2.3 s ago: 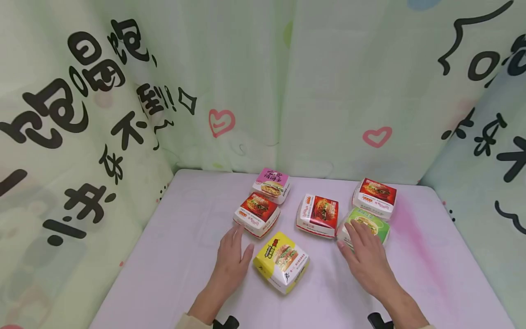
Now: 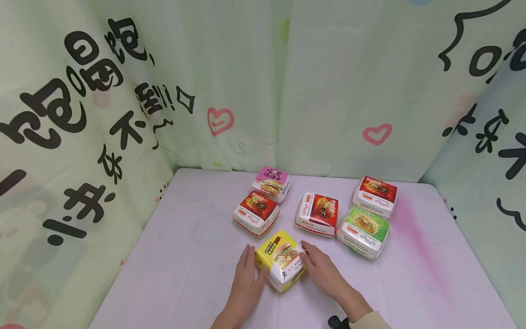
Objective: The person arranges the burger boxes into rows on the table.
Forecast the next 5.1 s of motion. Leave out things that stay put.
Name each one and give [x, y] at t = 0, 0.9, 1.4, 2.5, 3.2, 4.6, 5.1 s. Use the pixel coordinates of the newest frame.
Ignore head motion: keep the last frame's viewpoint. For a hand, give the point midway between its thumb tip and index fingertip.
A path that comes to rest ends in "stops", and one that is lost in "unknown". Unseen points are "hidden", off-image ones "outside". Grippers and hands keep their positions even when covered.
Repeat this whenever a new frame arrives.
yellow burger box: [281, 260] [281, 259] [282, 260] [269, 261] [263, 263] stops
left hand: [268, 253] [278, 261] [277, 262] [266, 259] [262, 258] [284, 246] [277, 228]
right hand: [306, 245] [299, 258] [300, 260] [289, 265] unknown

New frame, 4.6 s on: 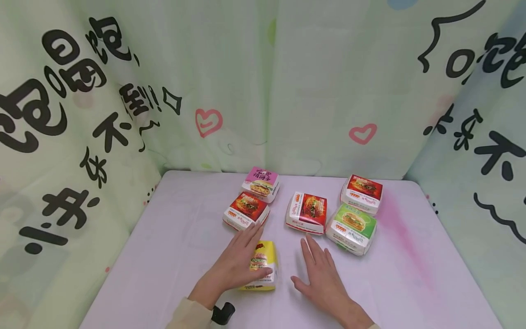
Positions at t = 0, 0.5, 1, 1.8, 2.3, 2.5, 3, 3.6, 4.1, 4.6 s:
left hand: [275, 245] [268, 228] [257, 216] [247, 203] [243, 203] unknown
right hand: [302, 256] [301, 243] [289, 228] [271, 215] [262, 212] [262, 215] [263, 216] [265, 213] [270, 215] [271, 217]

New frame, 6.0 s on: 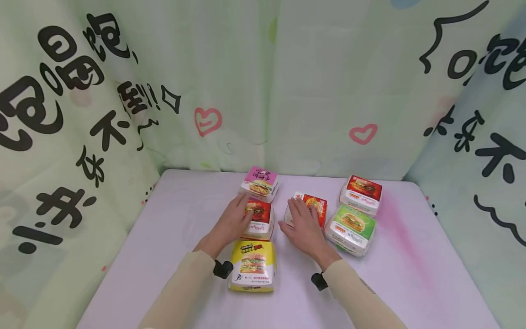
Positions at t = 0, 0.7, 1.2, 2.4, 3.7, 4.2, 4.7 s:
left hand: [260, 201] [282, 195] [300, 203] [305, 212] [301, 210] [299, 211] [297, 212]
right hand: [291, 210] [311, 211] [318, 213] [317, 209] [314, 219] stops

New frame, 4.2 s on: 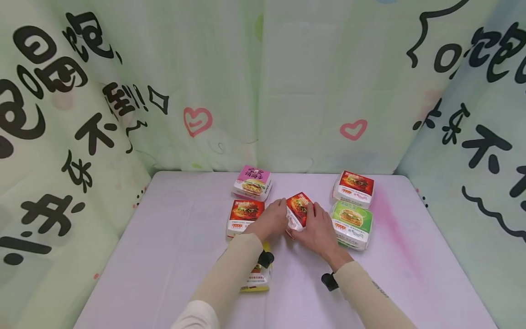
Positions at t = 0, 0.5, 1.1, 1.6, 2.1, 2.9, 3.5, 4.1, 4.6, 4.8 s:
red and white burger box: [298, 213] [296, 214] [298, 218] [301, 218] [301, 217] [294, 217] [294, 216] [292, 221] [292, 222] [287, 223]
left hand: [293, 208] [291, 209] [293, 210] [302, 210] [299, 217] [292, 218] [292, 216] [292, 222] [285, 211] [274, 201]
right hand: [305, 215] [304, 216] [308, 219] [312, 219] [316, 219] [306, 220] [307, 218] [304, 223] [303, 220] [299, 212]

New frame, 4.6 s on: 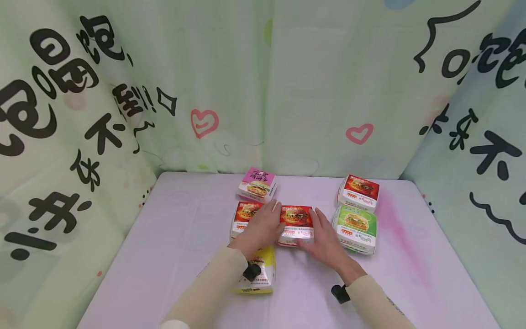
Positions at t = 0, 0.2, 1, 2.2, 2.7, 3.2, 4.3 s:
left hand: [289, 213] [279, 203] [249, 184] [251, 190] unknown
right hand: [307, 223] [304, 215] [283, 193] [274, 191] unknown

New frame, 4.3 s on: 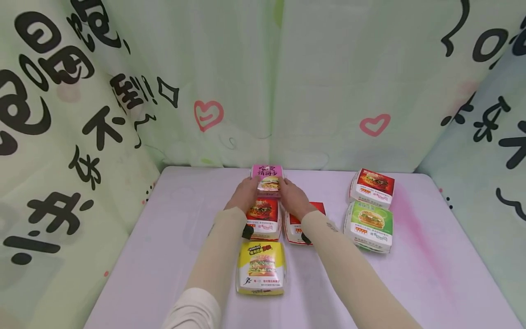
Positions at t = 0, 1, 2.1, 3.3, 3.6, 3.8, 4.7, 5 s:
pink burger box: [267, 180] [279, 168] [301, 177] [319, 212] [320, 223] [324, 236] [318, 270] [318, 271]
left hand: [268, 184] [279, 174] [299, 187] [315, 221] [318, 233] [321, 246] [320, 277] [320, 279]
right hand: [284, 185] [295, 172] [317, 187] [335, 223] [338, 235] [342, 248] [334, 277] [334, 279]

